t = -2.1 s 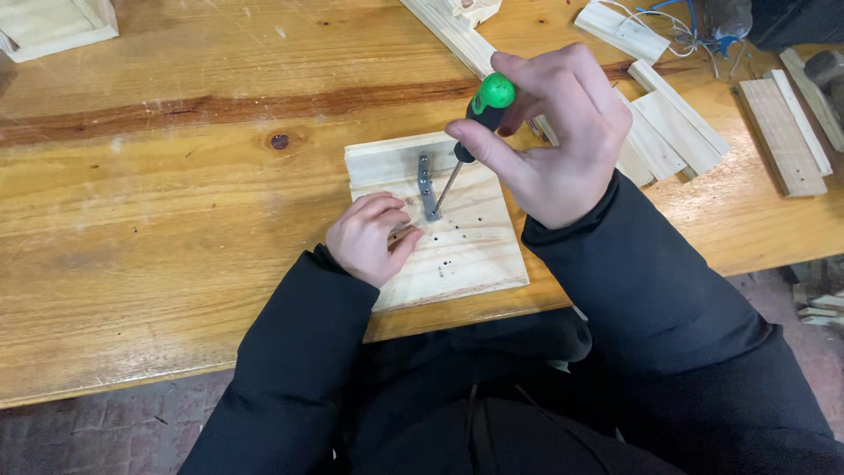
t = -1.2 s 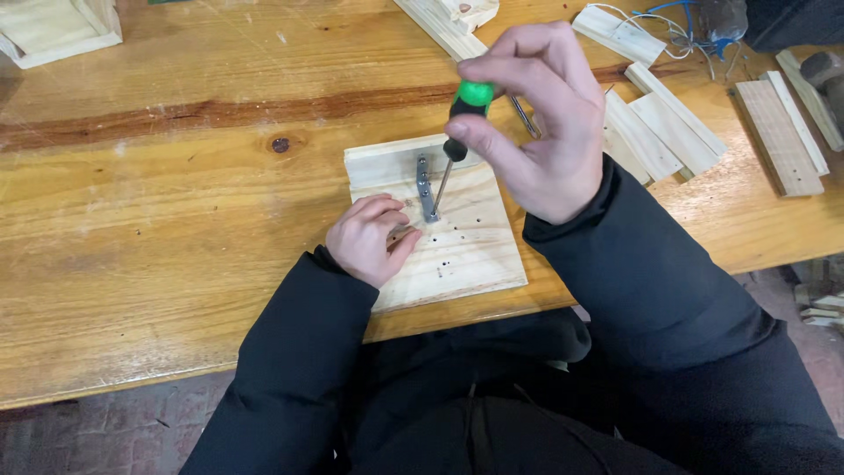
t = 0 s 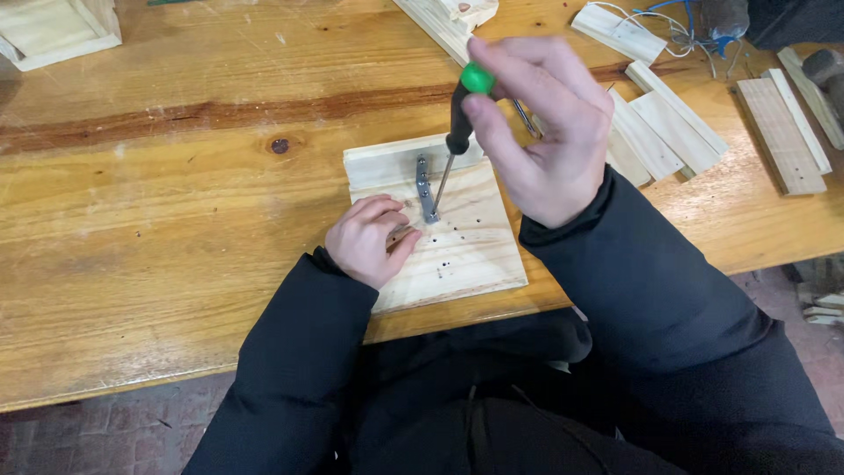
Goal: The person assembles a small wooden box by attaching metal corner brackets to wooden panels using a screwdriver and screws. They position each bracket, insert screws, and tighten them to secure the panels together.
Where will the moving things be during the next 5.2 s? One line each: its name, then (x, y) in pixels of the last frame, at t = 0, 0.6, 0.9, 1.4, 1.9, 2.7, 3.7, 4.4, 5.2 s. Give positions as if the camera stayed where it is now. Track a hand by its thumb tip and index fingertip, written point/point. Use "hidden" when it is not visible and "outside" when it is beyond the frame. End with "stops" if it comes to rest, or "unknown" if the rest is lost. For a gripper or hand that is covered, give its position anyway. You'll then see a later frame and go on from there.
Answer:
green and black screwdriver: (460, 132) (453, 128) (454, 122) (460, 130) (457, 134) (563, 148) (519, 219) stops
small metal screw: (433, 215) hidden hidden hidden hidden hidden (451, 217) (464, 242) hidden
left hand: (420, 234)/(406, 225) (435, 199)/(450, 183) (446, 193)/(442, 180) (450, 195)/(442, 186) (444, 194)/(440, 185) (430, 214)/(433, 201) (444, 221)/(447, 220) (455, 240)/(458, 240) (437, 217)/(432, 220)
right hand: (473, 90)/(476, 45) (442, 105)/(460, 65) (438, 108)/(448, 68) (444, 112)/(450, 54) (426, 130)/(456, 33) (566, 168)/(605, 131) (526, 256)/(532, 238) (479, 240)/(477, 241) (565, 235)/(567, 232)

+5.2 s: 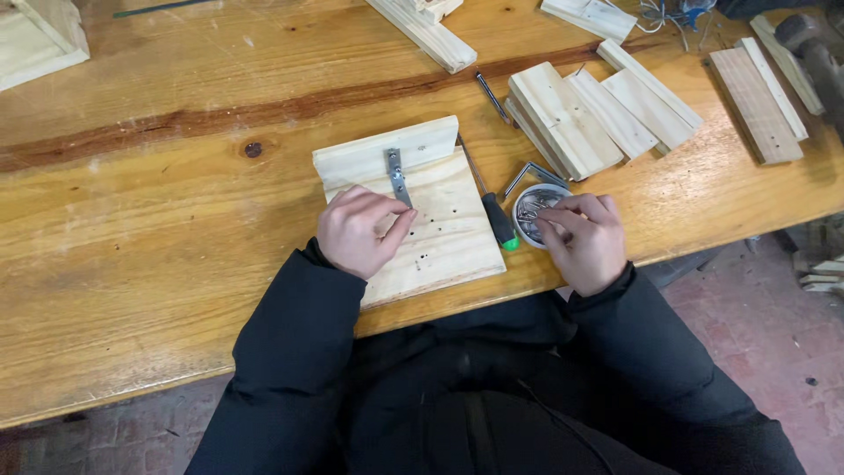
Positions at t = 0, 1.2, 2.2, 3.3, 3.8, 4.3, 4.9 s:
green and black screwdriver: (492, 206) (508, 191) (462, 126) (422, 105) (422, 107) (404, 116) (386, 106)
left hand: (410, 210)/(406, 213) (390, 209)/(383, 205) (390, 203)/(390, 204) (392, 203)/(391, 204) (395, 204)/(392, 205) (393, 189)/(389, 195) (400, 169)/(403, 156)
right hand: (543, 219)/(544, 216) (525, 224)/(527, 211) (492, 94)/(492, 56) (440, 67)/(433, 32) (437, 67)/(433, 34) (399, 87)/(423, 44) (372, 107)/(382, 61)

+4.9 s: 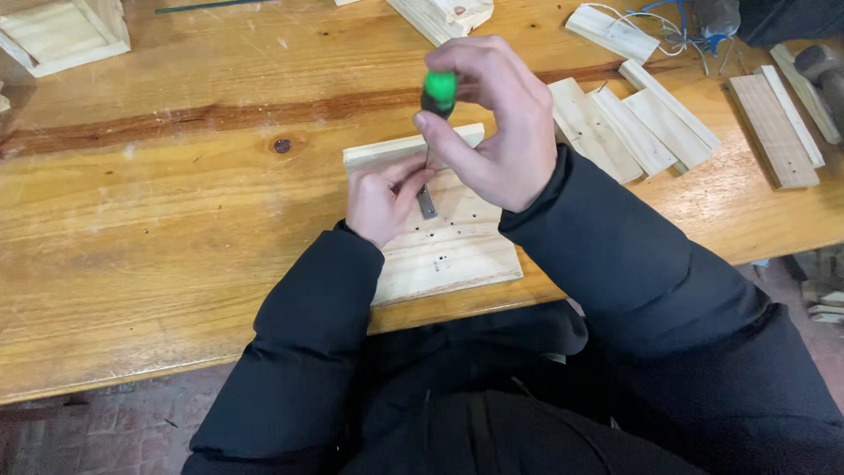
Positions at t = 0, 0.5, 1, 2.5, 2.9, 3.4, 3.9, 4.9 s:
green and black screwdriver: (435, 108) (439, 118) (422, 98) (386, 135) (374, 196) (438, 110) (445, 113) (451, 109)
left hand: (427, 172)/(431, 160) (431, 169)/(437, 158) (439, 166)/(429, 159) (436, 166)/(413, 173) (419, 171)/(413, 170) (410, 166)/(410, 159) (412, 174)/(412, 171) (428, 168)/(429, 159)
right hand: (420, 109)/(434, 67) (417, 89)/(426, 31) (416, 91)/(418, 49) (434, 119)/(415, 66) (382, 205)/(349, 176) (433, 119)/(447, 49) (438, 120)/(461, 49) (442, 83)/(452, 21)

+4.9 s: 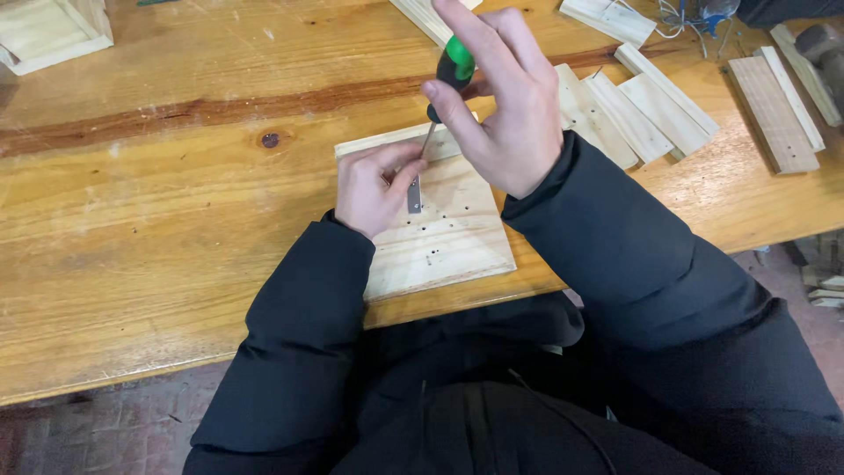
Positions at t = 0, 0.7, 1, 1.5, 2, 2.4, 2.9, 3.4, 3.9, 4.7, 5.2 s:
green and black screwdriver: (440, 100) (433, 90) (476, 96) (536, 165) (533, 183) (537, 117) (474, 101) (462, 102) (425, 98) (430, 97) (433, 99)
left hand: (421, 160)/(422, 151) (426, 159)/(417, 154) (418, 179)/(407, 184) (419, 187)/(414, 182) (420, 187)/(415, 183) (408, 173)/(412, 170) (405, 165)/(407, 169) (410, 166)/(416, 161) (413, 155)/(424, 145) (427, 164)/(427, 153) (435, 167)/(420, 156)
right hand: (430, 73)/(438, 6) (412, 89)/(425, 19) (480, 67)/(502, 12) (534, 183)/(549, 176) (534, 197)/(545, 192) (567, 94)/(623, 46) (486, 79)/(515, 31) (484, 81)/(493, 29) (412, 85)/(424, 24) (453, 70)/(441, 37) (420, 77)/(441, 30)

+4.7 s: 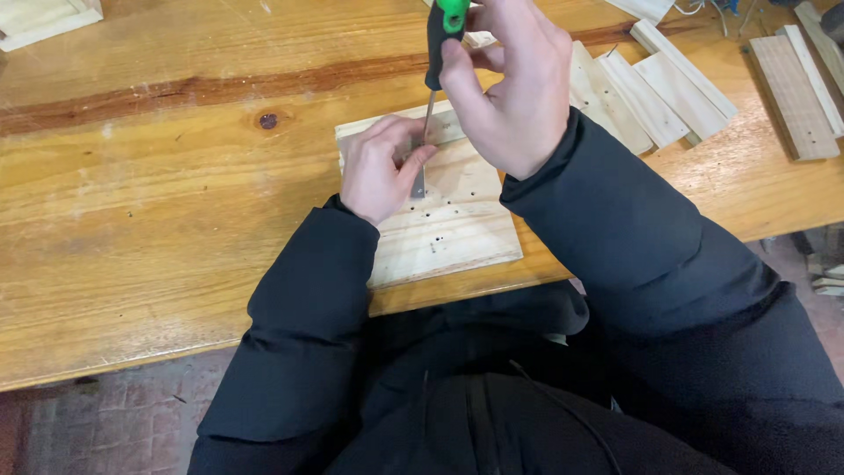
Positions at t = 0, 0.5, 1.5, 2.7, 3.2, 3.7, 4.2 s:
green and black screwdriver: (437, 71) (440, 73) (534, 169) (520, 182) stops
small metal screw: hidden hidden (438, 159) (473, 216) hidden hidden hidden
left hand: (432, 145)/(431, 133) (439, 148)/(425, 137) (432, 161)/(443, 150) (459, 221)/(471, 217) (425, 161)/(433, 157) (409, 144)/(391, 95) (413, 144)/(388, 99)
right hand: (462, 40)/(450, 2) (427, 49)/outside (538, 203)/(545, 196) (482, 214)/(482, 215) (586, 203)/(589, 203) (483, 248)/(487, 228) (454, 271)/(459, 238)

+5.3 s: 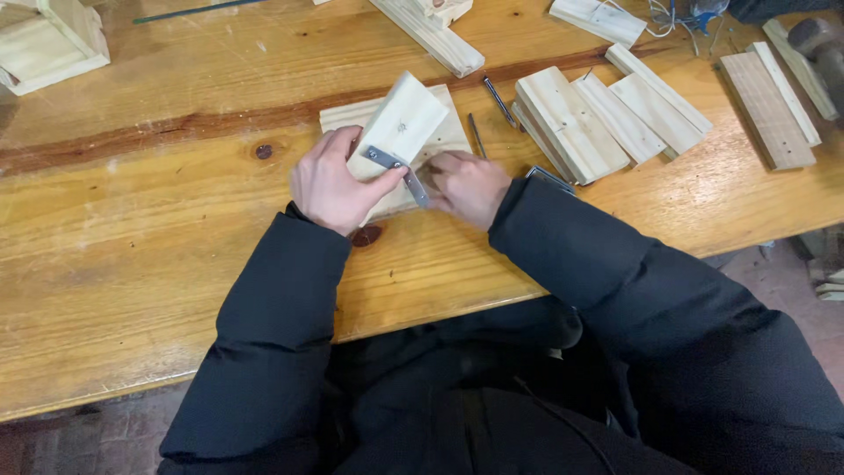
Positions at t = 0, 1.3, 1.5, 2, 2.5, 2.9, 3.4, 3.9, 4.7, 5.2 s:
green and black screwdriver: (479, 142) (527, 182) (531, 185) (500, 229) (499, 229) (498, 228) (494, 226) (496, 218) (491, 196) (491, 207)
square wooden board with holes: (435, 145) (410, 138) stops
narrow wooden panel with metal bracket: (392, 137) (379, 183) (370, 180) (347, 157) (345, 148) (355, 145) (354, 141) (349, 139) (327, 141) (330, 141)
left hand: (399, 172)/(366, 137) (393, 190)/(382, 162) (383, 186)/(372, 157) (357, 169)/(341, 135) (354, 166)/(334, 131) (364, 174)/(347, 131) (357, 170)/(343, 139) (361, 169)/(344, 141) (344, 168)/(323, 152) (344, 167)/(327, 153)
right hand: (429, 205)/(429, 182) (530, 199)/(530, 179) (533, 204)/(531, 177) (501, 238)/(496, 215) (500, 239)/(496, 216) (501, 229)/(488, 229) (491, 234)/(487, 217) (501, 215)/(491, 206) (490, 197)/(489, 175) (496, 203)/(487, 196)

